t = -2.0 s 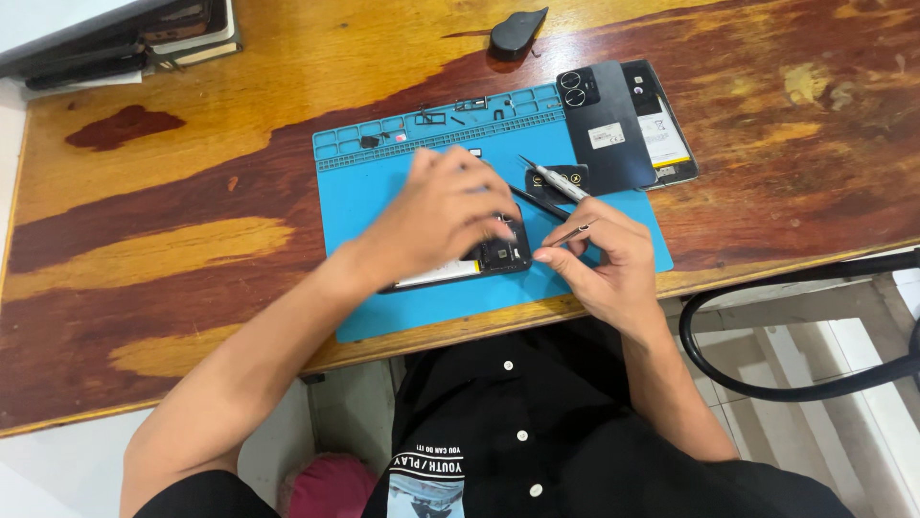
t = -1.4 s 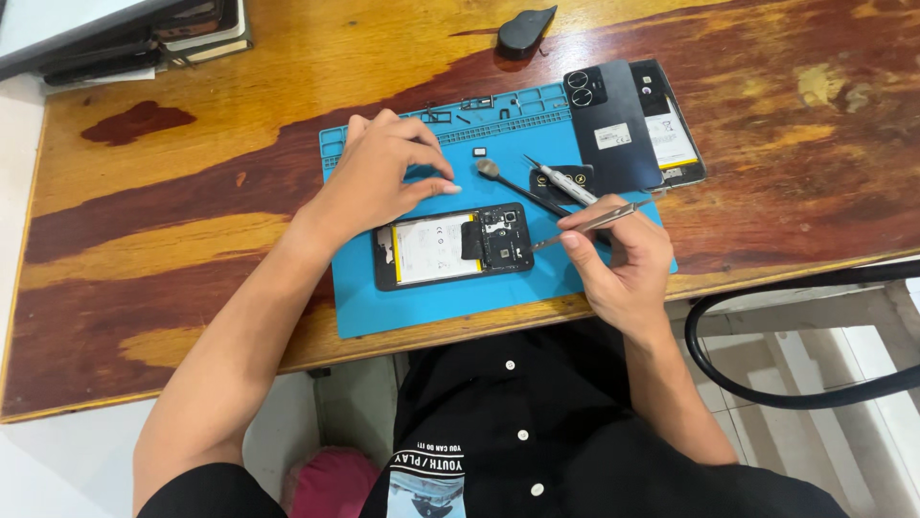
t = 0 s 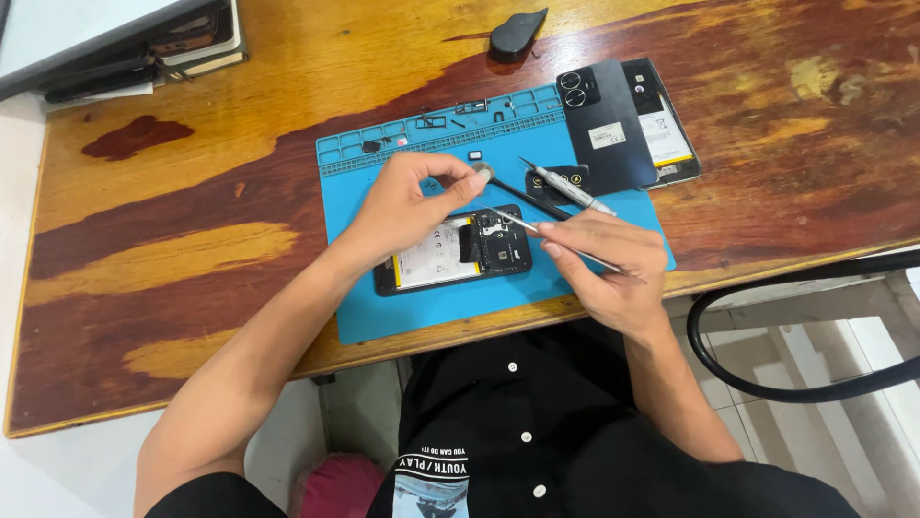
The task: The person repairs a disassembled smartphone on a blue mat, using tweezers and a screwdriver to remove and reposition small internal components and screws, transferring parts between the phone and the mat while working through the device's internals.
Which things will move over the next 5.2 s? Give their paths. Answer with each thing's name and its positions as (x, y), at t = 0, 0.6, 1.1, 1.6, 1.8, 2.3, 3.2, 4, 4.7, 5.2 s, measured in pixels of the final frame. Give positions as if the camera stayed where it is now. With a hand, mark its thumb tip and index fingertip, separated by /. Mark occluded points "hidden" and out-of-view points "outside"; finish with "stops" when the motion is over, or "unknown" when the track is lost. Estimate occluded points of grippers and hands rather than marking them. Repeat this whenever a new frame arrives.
thin metal pry tool: (565, 245) (571, 236) (572, 236) (562, 230) (563, 230) (583, 234) (589, 235) (576, 238) (582, 236) (577, 228)
left hand: (483, 184)/(480, 194) (489, 179)/(483, 197) (491, 180)/(487, 200) (490, 183)/(488, 193) (491, 183)/(491, 191) (505, 218)/(497, 220) (501, 249)/(498, 258) (484, 269)/(475, 243) (480, 270)/(486, 252) (485, 265)/(496, 248)
right hand: (549, 240)/(545, 220) (553, 233)/(547, 216) (553, 233)/(547, 214) (555, 232)/(548, 213) (555, 232)/(548, 213) (566, 233)/(560, 221) (556, 239)/(548, 239) (542, 243)/(537, 245) (545, 237)/(542, 238) (543, 231)/(544, 237)

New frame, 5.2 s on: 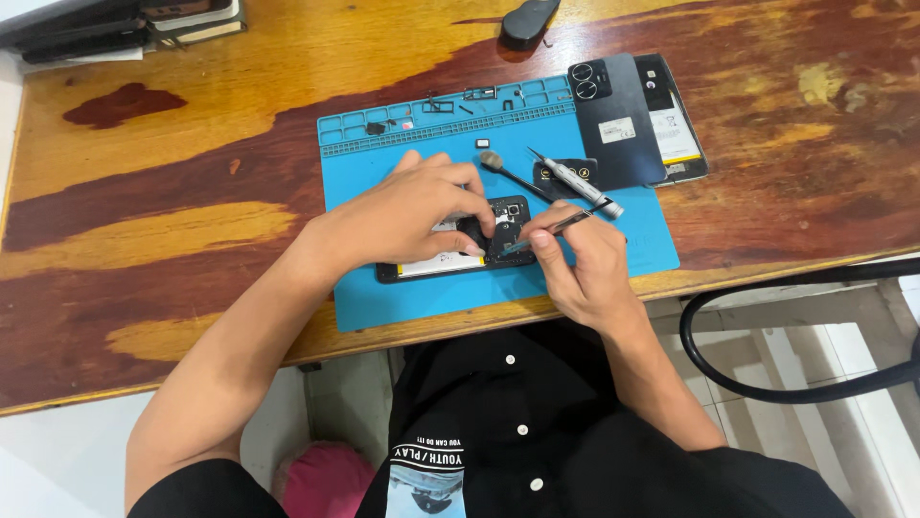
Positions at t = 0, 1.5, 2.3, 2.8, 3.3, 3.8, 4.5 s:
left hand: (474, 258)/(485, 241) (485, 255)/(489, 246) (484, 257)/(490, 255) (489, 258)/(498, 256) (492, 257)/(501, 255) (493, 255)/(507, 234) (519, 255)/(521, 243)
right hand: (531, 226)/(532, 232) (532, 232)/(534, 235) (531, 236)/(558, 250) (534, 231)/(549, 242) (536, 228)/(538, 231) (545, 224)/(544, 228) (521, 234)/(534, 229)

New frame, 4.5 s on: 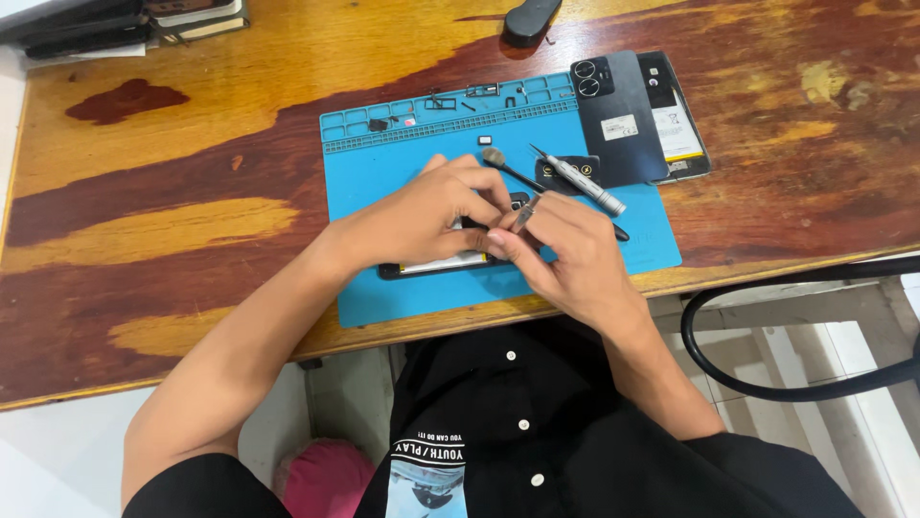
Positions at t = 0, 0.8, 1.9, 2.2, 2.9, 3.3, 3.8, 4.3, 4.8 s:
thin metal pry tool: (522, 217) (530, 217) (534, 236) (533, 226) (556, 205) (562, 208) (570, 210) (570, 210) (577, 221)
left hand: (495, 256)/(497, 245) (494, 262)/(503, 247) (491, 249)/(501, 235) (490, 281)/(502, 242) (430, 177)/(429, 166) (449, 160)/(430, 150) (469, 161)/(468, 176) (477, 166)/(468, 178) (484, 187)/(480, 187)
right hand: (494, 237)/(506, 233) (505, 232)/(514, 228) (506, 249)/(511, 235) (508, 241)/(522, 238) (524, 213)/(541, 223) (533, 209)/(535, 205) (561, 207)/(553, 191) (561, 208)/(553, 192) (545, 212)/(540, 197)

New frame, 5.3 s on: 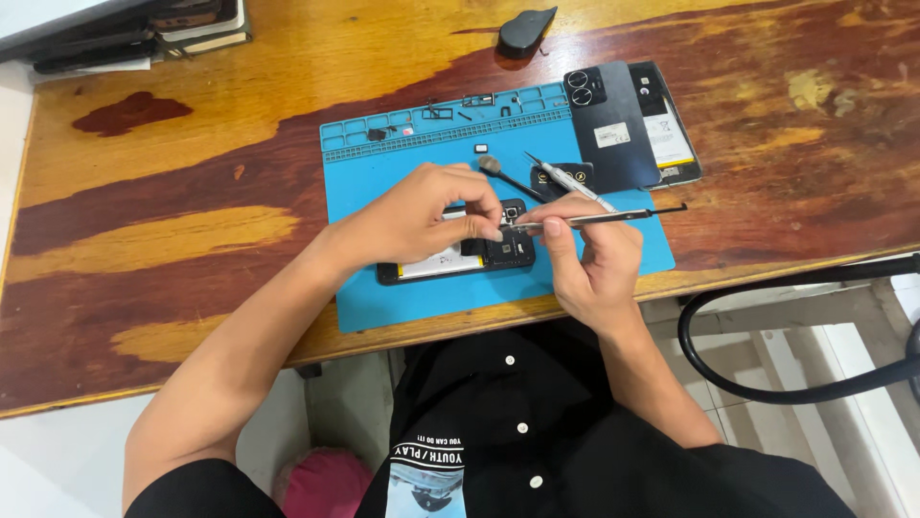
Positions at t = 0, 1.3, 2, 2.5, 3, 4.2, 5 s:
thin metal pry tool: (592, 219) (545, 225) (546, 227) (545, 230) (541, 235) (545, 233) (549, 235)
left hand: (496, 237)/(491, 226) (496, 289)/(498, 263) (495, 283)/(506, 254) (495, 281)/(505, 252) (496, 273)/(502, 256) (497, 263)/(503, 256) (492, 265)/(500, 257)
right hand: (546, 216)/(537, 214) (517, 238)/(521, 240) stops

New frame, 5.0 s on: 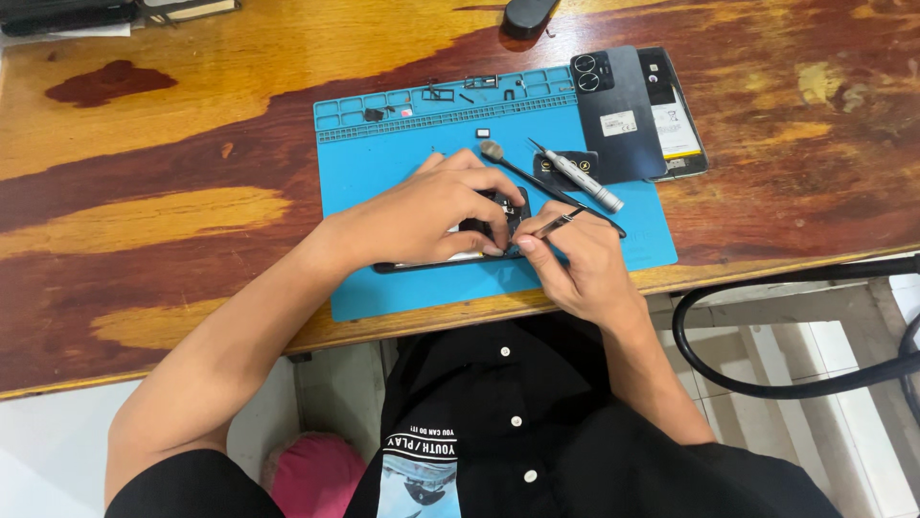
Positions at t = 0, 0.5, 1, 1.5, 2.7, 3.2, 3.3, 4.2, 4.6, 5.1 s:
thin metal pry tool: (549, 227) (547, 228) (549, 224) (545, 223) (538, 217) (546, 224) (552, 220) (543, 229) (563, 210) (589, 203)
left hand: (489, 258)/(497, 250) (498, 259)/(504, 246) (503, 262)/(514, 248) (511, 256)/(520, 243) (513, 245)/(527, 232) (500, 245)/(507, 229) (500, 254)/(508, 232) (441, 135)/(446, 133) (422, 172)/(424, 167) (453, 159)/(444, 155)
right hand: (517, 237)/(521, 238) (514, 237)/(519, 237) (502, 242)/(520, 237) (513, 240)/(527, 230) (522, 231)/(522, 219) (515, 231)/(523, 220) (514, 228)/(526, 217) (515, 239)/(525, 226) (531, 216)/(543, 214) (572, 196)/(577, 191)

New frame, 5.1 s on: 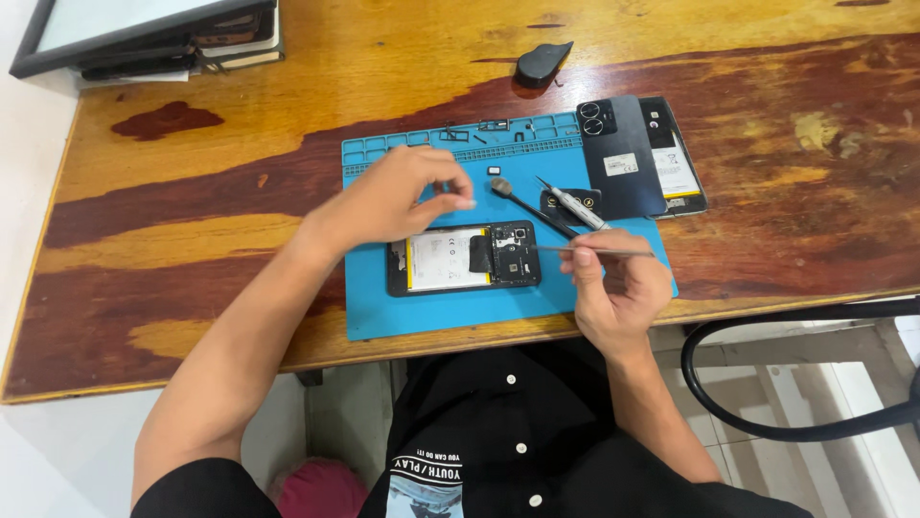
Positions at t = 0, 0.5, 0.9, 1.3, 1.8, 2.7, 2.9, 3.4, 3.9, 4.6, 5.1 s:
thin metal pry tool: (592, 252) (594, 241) (592, 240) (595, 242) (596, 243) (624, 251) (627, 246) (598, 233) (573, 227) (546, 228) (561, 191)
left hand: (474, 208)/(467, 202) (501, 188)/(508, 202) (504, 188)/(511, 203) (505, 187)/(512, 204) (508, 187)/(511, 206) (518, 230)/(514, 234) (523, 236)/(520, 233) (512, 243)/(516, 230) (513, 275)/(521, 241) (519, 252)/(532, 230) (525, 240)/(526, 225)
right hand: (577, 245)/(582, 241) (581, 242)/(583, 224) (578, 241)/(580, 223) (582, 243)/(587, 226) (582, 244)/(587, 228) (576, 242)/(582, 226) (571, 238)/(578, 223) (557, 230)/(562, 212) (544, 231)/(557, 211) (533, 235)/(539, 225) (525, 212)/(552, 217)

